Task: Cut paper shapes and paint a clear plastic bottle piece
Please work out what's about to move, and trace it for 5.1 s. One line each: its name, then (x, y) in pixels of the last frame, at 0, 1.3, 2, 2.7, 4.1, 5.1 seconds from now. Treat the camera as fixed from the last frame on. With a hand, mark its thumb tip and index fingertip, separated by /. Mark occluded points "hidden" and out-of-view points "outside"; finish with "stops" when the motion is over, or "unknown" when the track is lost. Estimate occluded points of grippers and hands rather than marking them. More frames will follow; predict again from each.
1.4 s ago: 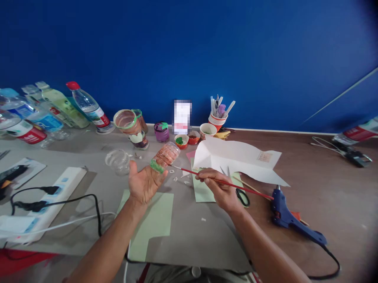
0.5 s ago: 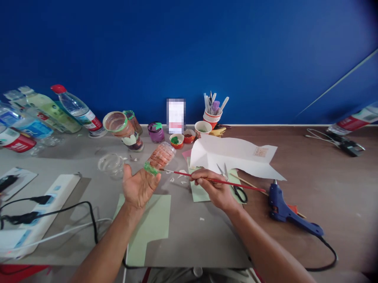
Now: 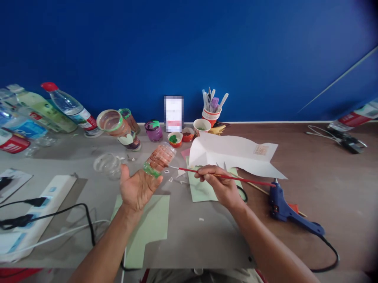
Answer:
clear plastic bottle piece with green rim: (160, 159) (165, 163) (164, 163) (165, 163) (168, 166) (167, 166)
long red paintbrush: (222, 176) (218, 174) (224, 174) (220, 175) (232, 169) (236, 169)
left hand: (123, 162)/(155, 154) (129, 162)/(163, 154) (137, 168)/(167, 157) (147, 177)/(170, 163) (152, 178)/(171, 171) (159, 185)/(176, 174)
right hand: (203, 174)/(197, 174) (202, 173)/(198, 172) (203, 174)/(199, 175) (204, 175)/(200, 174) (214, 167)/(209, 167) (212, 169)/(208, 171)

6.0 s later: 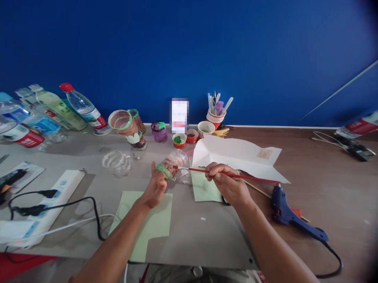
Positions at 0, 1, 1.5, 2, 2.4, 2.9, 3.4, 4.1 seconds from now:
long red paintbrush: (228, 175) (233, 170) (227, 176) (223, 178) (236, 171) (236, 173) (233, 179) (230, 181)
left hand: (163, 182)/(180, 174) (158, 177)/(175, 174) (153, 169)/(171, 173) (149, 170)/(173, 176) (143, 164)/(171, 172) (143, 163)/(171, 171) (142, 160)/(169, 167) (143, 160)/(170, 165)
right hand: (214, 174)/(212, 176) (214, 171)/(212, 169) (211, 175)/(208, 174) (207, 178)/(203, 178) (214, 169)/(212, 168) (217, 170)/(215, 168) (212, 174)/(206, 175) (211, 175)/(204, 176)

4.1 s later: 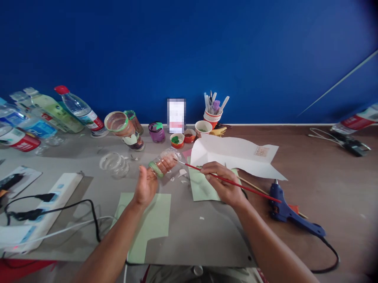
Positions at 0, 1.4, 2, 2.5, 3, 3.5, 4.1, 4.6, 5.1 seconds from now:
clear plastic bottle piece with green rim: (165, 162) (162, 160) (165, 163) (164, 163) (166, 163) (167, 164) (166, 165) (172, 169) (178, 176)
long red paintbrush: (227, 180) (227, 186) (232, 175) (229, 181) (223, 181) (231, 174) (231, 174) (236, 177) (217, 183)
left hand: (140, 161)/(167, 165) (131, 158)/(162, 160) (141, 164)/(166, 167) (146, 167)/(166, 169) (155, 175)/(164, 174) (163, 183)/(178, 172) (165, 183)/(176, 174) (152, 182)/(178, 180) (148, 182)/(182, 187)
right hand: (208, 174)/(202, 175) (207, 179)/(199, 177) (214, 170)/(210, 169) (209, 175)/(203, 175) (203, 179)/(198, 179) (210, 172)/(205, 171) (211, 171)/(207, 171) (220, 164)/(212, 158) (199, 174)/(195, 164)

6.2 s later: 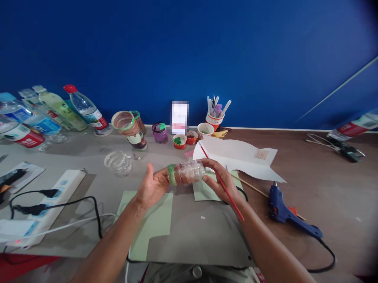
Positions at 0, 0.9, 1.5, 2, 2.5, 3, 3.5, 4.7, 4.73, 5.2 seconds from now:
clear plastic bottle piece with green rim: (186, 172) (177, 161) (177, 160) stops
long red paintbrush: (220, 180) (235, 183) (230, 178) (234, 176) (234, 177) (229, 187) (222, 193) (227, 185) (227, 185) (232, 183)
left hand: (149, 161)/(182, 171) (150, 166)/(181, 164) (152, 168)/(179, 163) (148, 166)/(177, 162) (148, 165)/(176, 158) (155, 169)/(181, 164) (152, 167)/(177, 160) (155, 167)/(174, 164) (155, 167)/(174, 164) (157, 173)/(174, 167)
right hand: (202, 175)/(201, 161) (212, 177)/(206, 177) (213, 173)/(207, 174) (215, 170)/(209, 170) (215, 170)/(210, 170) (206, 177)/(200, 176) (202, 183)/(193, 184) (207, 179)/(200, 178) stops

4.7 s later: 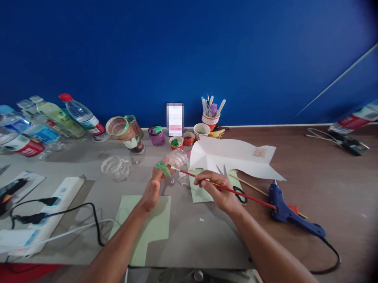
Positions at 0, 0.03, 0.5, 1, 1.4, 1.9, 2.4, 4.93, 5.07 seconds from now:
clear plastic bottle piece with green rim: (172, 163) (172, 163) (170, 162) (173, 164) (174, 165) (173, 165) (171, 161) hidden (159, 163)
long red paintbrush: (222, 187) (222, 186) (227, 184) (222, 186) (227, 184) (228, 180) (231, 180) (261, 142) (242, 127)
left hand: (151, 172)/(170, 167) (150, 172)/(170, 167) (153, 177)/(170, 170) (158, 184)/(173, 169) (166, 187)/(177, 168) (163, 189)/(178, 169) (150, 182)/(173, 168) unknown
right hand: (202, 181)/(196, 181) (203, 181)/(196, 182) (203, 180)/(198, 181) (204, 180)/(198, 180) (205, 180)/(200, 182) (209, 177)/(204, 176) (210, 176)/(206, 176) (231, 137)/(228, 134) (231, 127)/(229, 126)

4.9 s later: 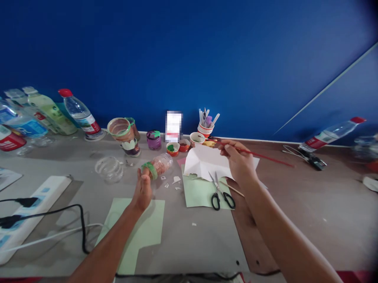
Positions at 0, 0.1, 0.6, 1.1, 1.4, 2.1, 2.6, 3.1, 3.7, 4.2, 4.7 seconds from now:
clear plastic bottle piece with green rim: hidden (157, 166) (157, 166) (157, 167) (158, 166) (158, 168) (158, 167) (161, 168) (165, 169) stops
long red paintbrush: (249, 152) (234, 139) (221, 132) (209, 133) (200, 130) (211, 128) (218, 132) (220, 165) (214, 170) (223, 169) (220, 172)
right hand: (225, 146)/(222, 143) (225, 137)/(223, 136) (202, 133)/(200, 135) (197, 136)/(193, 138) (193, 137)/(188, 139) (200, 131)/(196, 134) (204, 131)/(203, 136) (207, 163)/(204, 163) (202, 169)/(198, 169) (208, 167)/(205, 167) (205, 169)/(202, 169)

